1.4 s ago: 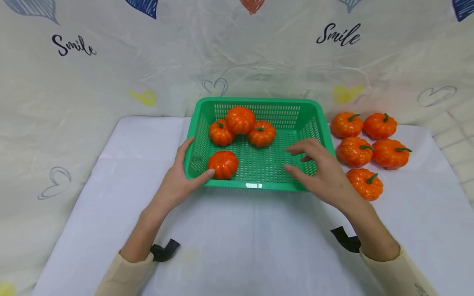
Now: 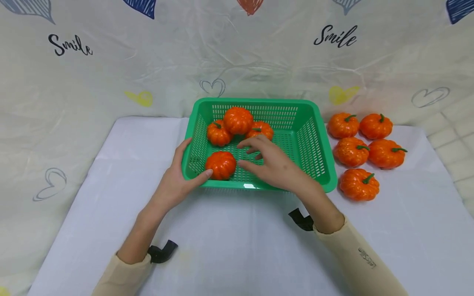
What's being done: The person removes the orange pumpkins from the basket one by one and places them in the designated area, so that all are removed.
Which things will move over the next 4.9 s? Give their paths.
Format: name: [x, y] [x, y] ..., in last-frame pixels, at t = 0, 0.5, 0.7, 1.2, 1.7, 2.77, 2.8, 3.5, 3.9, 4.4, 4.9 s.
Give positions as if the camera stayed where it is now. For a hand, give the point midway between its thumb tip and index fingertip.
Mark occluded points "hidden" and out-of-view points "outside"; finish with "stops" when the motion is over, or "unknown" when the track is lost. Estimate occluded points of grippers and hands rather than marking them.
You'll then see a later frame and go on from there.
orange toy pumpkin: [221, 165] [221, 165] [221, 165] [222, 165] [226, 159] [237, 144] [236, 144] [232, 144] [236, 142] [249, 141] [264, 140]
right hand: [244, 157] [233, 164] [229, 165] [226, 165] [234, 155] [249, 129] [249, 128] [240, 134] [245, 133] [260, 134] [277, 127]

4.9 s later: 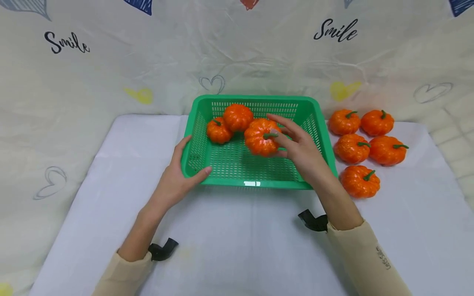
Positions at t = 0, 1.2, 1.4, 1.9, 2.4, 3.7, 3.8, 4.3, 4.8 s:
orange toy pumpkin: [263, 137] [320, 137] [334, 137] [355, 143] [384, 148] [411, 176] [410, 178] [404, 181] [400, 184]
right hand: [277, 124] [342, 129] [357, 132] [379, 138] [407, 144] [434, 173] [433, 174] [428, 179] [423, 181]

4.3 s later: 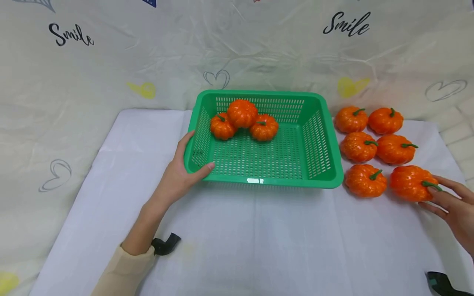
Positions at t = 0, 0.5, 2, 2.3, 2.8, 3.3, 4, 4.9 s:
right hand: [437, 181] [432, 183] [447, 168] [443, 158] [406, 153] [367, 144] [321, 130] [294, 118]

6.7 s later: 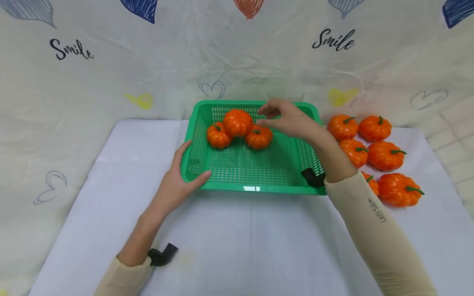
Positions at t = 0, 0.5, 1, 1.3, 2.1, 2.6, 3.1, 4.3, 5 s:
orange toy pumpkin: [258, 136] [258, 136] [260, 141] [262, 142] [267, 146] [276, 132] [294, 126] [351, 147] [366, 177]
right hand: [263, 119] [257, 128] [262, 137] [264, 141] [269, 142] [277, 126] [297, 118] [359, 141] [375, 170]

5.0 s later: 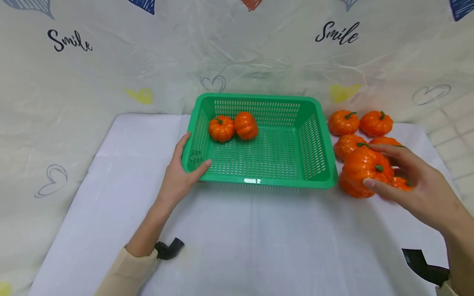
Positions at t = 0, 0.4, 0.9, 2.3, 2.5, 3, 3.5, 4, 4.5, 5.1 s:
orange toy pumpkin: [367, 171] [370, 187] [360, 204] [338, 214] stops
right hand: [377, 165] [379, 183] [367, 201] [341, 213] [342, 212] [362, 193] [362, 164] [340, 147] [315, 129] [300, 116]

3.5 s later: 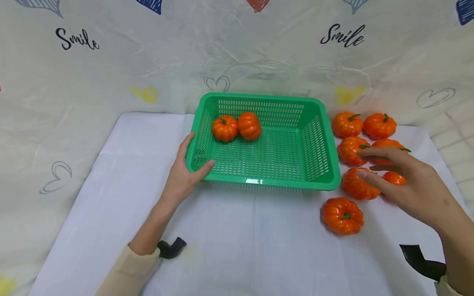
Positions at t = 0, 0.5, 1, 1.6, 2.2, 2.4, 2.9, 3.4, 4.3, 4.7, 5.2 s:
right hand: [366, 166] [345, 148] [320, 130] [304, 117] [290, 110] [284, 110] [277, 107] [268, 110] [259, 120] [252, 125] [257, 133]

